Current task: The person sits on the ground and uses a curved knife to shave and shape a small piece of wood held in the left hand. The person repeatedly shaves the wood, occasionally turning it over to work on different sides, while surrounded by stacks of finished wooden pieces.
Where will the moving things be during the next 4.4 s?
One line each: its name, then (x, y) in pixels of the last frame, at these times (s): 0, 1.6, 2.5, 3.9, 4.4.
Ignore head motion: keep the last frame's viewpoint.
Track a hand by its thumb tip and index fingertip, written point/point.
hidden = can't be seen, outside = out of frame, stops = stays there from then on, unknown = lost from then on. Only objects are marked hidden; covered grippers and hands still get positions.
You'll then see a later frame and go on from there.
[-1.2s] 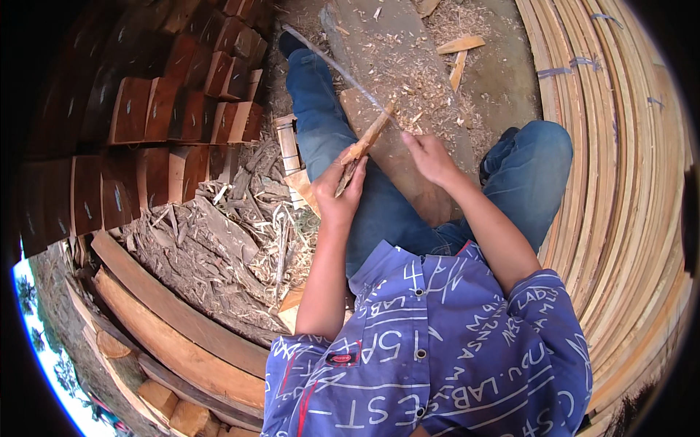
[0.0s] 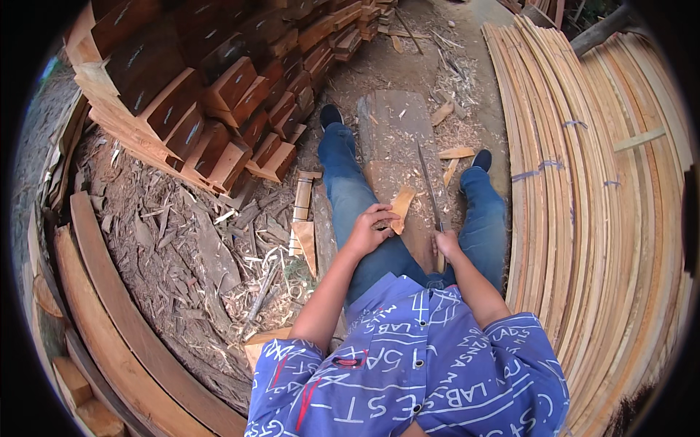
long knife with pale wooden handle: (430, 194) (360, 169) (360, 182) (355, 174) (366, 177)
small carved piece of wood: (400, 209) (387, 185) (382, 187) (387, 188) (390, 195)
left hand: (389, 232)/(398, 218) (392, 199)/(376, 200) (371, 202)/(376, 189) (376, 202)/(383, 189) (380, 208)/(385, 197)
right hand: (431, 231)/(430, 239) (393, 227)/(398, 235) (399, 218)/(403, 223) stops

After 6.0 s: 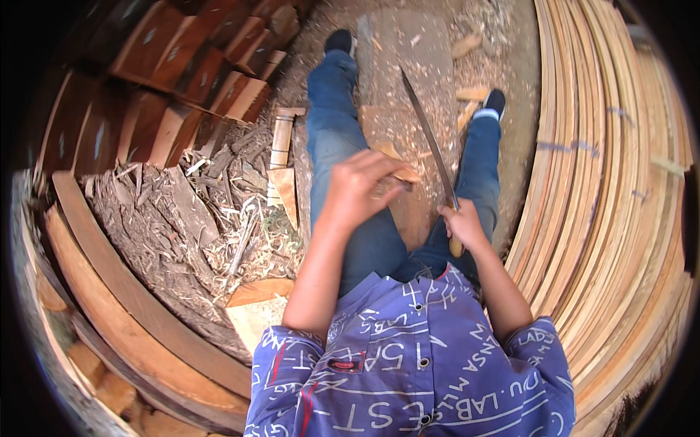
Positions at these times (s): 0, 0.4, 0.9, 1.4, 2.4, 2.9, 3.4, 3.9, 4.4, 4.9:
long knife with pale wooden handle: (434, 151) (456, 163) (445, 162) (426, 159) (399, 145) (400, 146) (400, 145) (408, 146) stops
small carved piece of wood: (395, 164) (407, 192) (388, 185) (393, 186) (387, 176) (380, 165) (367, 145) (374, 154) stops
left hand: (392, 188)/(402, 166) (418, 207)/(423, 196) (394, 209)/(399, 193) (395, 223)/(403, 208) (397, 224)/(403, 212) (393, 208)/(399, 193) (380, 188)/(393, 170) (436, 206)/(437, 217) (443, 214)/(436, 229) (422, 209)/(422, 216)
right hand: (440, 208)/(443, 215) (456, 205)/(458, 209) (438, 195)/(436, 199) (410, 198)/(413, 198) (408, 203)/(421, 188) (405, 202)/(418, 186) (405, 205)/(423, 187) (477, 185)/(429, 172) (479, 193)/(442, 187) (458, 184)/(434, 183)

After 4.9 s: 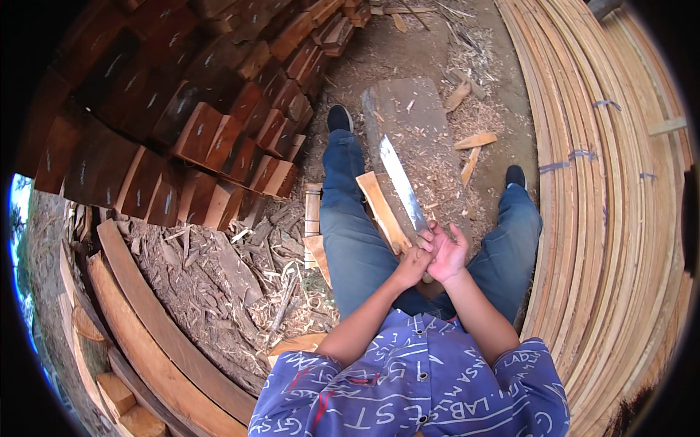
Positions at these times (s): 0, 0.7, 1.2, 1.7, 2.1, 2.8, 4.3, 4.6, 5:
long knife with pale wooden handle: (407, 197) (411, 195) (411, 196) (409, 199) (406, 194) (403, 201) (429, 205) (426, 201) (415, 200)
small carved piece of wood: (383, 213) (383, 213) (383, 213) (383, 209) (379, 207) (404, 226) (372, 208) (381, 212) (375, 225)
left hand: (432, 253)/(434, 259) (394, 232)/(446, 240) (419, 245)/(440, 253) (393, 228)/(386, 217) (373, 217)/(371, 215) (398, 237)/(397, 224) (371, 208)/(351, 186) (385, 217)/(370, 196) (376, 224)/(368, 224)
right hand: (454, 224)/(433, 227) (416, 246)/(409, 254) (408, 246)/(416, 274) (399, 247)/(411, 237) (389, 244)/(403, 225) (426, 211)/(417, 227) (435, 246)/(438, 239) (434, 238)/(436, 235) (435, 256)/(437, 248)

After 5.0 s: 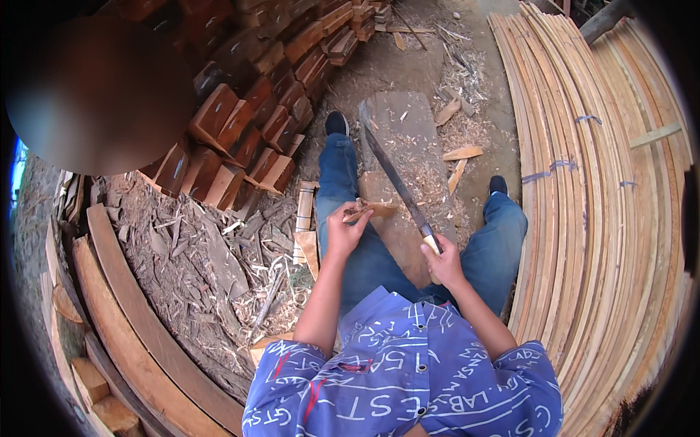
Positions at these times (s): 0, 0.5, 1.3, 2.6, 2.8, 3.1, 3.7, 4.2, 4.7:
long knife with pale wooden handle: (405, 194) (367, 202) (358, 199) (356, 200) (365, 197) (350, 204) (362, 202) (359, 203) (345, 201)
small carved piece of wood: (369, 211) (368, 220) (378, 220) (384, 227) (389, 228) (386, 224) (383, 218) stops
left hand: (370, 211)/(362, 212) (364, 227)/(359, 224) (375, 229)/(368, 223) (379, 239)/(373, 231) (381, 236)/(376, 230) (376, 239)/(370, 233) (373, 228)/(363, 229) (371, 230)/(362, 230) (375, 231)/(368, 227)
right hand: (422, 247)/(424, 240) (403, 255)/(408, 246) (393, 248)/(401, 249) (400, 252)/(408, 251) (405, 250)/(412, 249) (403, 254)/(409, 252) (401, 243)/(406, 242) (399, 244)/(407, 243) (396, 251)/(405, 248)

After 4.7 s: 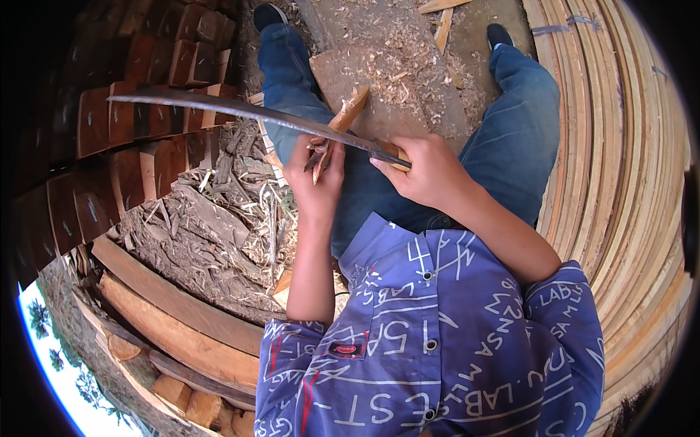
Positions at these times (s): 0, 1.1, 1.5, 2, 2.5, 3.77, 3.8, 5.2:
long knife with pale wooden handle: (279, 118) (286, 104) (310, 86) (310, 66) (319, 79) (337, 55) (324, 54) (380, 83)
small carved piece of wood: (338, 127) (339, 117) (337, 116) (339, 111) (339, 110) (339, 119) (340, 118) (322, 132)
left hand: (340, 140)/(327, 139) (338, 127)/(325, 124) (339, 122)/(324, 122) (341, 118)/(326, 113) (342, 116)/(325, 118) (341, 125)/(327, 122) (341, 125)/(327, 121) (316, 144)/(302, 139)
right hand: (377, 164)/(390, 153) (380, 148)/(389, 145) (399, 132)/(406, 128) (385, 138)/(393, 128) (398, 128)/(406, 123) (398, 137)/(412, 140) (396, 140)/(409, 139) (409, 126)/(417, 158)

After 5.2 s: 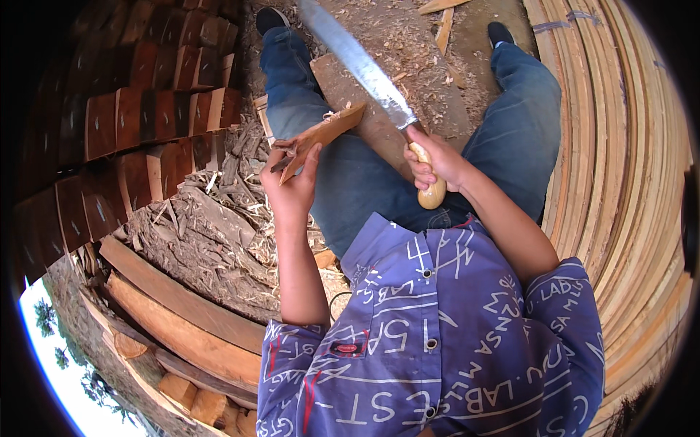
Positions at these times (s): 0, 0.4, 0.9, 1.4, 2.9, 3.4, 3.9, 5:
long knife with pale wooden handle: (377, 85) (340, 81) (330, 95) (369, 71) (357, 93) (342, 109) (319, 119) (327, 115)
small carved piece of wood: (322, 134) (317, 139) (312, 137) (322, 137) (339, 149) (359, 169) (355, 154) (355, 156)
left hand: (316, 146)/(303, 142) (308, 154)/(296, 151) (290, 148)/(283, 145) (280, 144)/(290, 122) (341, 163)/(329, 149) (361, 175)/(353, 158) (355, 164)/(345, 157) (355, 168)/(347, 166)
right hand: (407, 126)/(416, 158) (384, 136)/(398, 144) (383, 139)/(398, 140) (393, 139)/(413, 145) (393, 149)/(405, 155) (391, 158)/(399, 148) (380, 157)/(397, 154) (388, 150)/(398, 148)

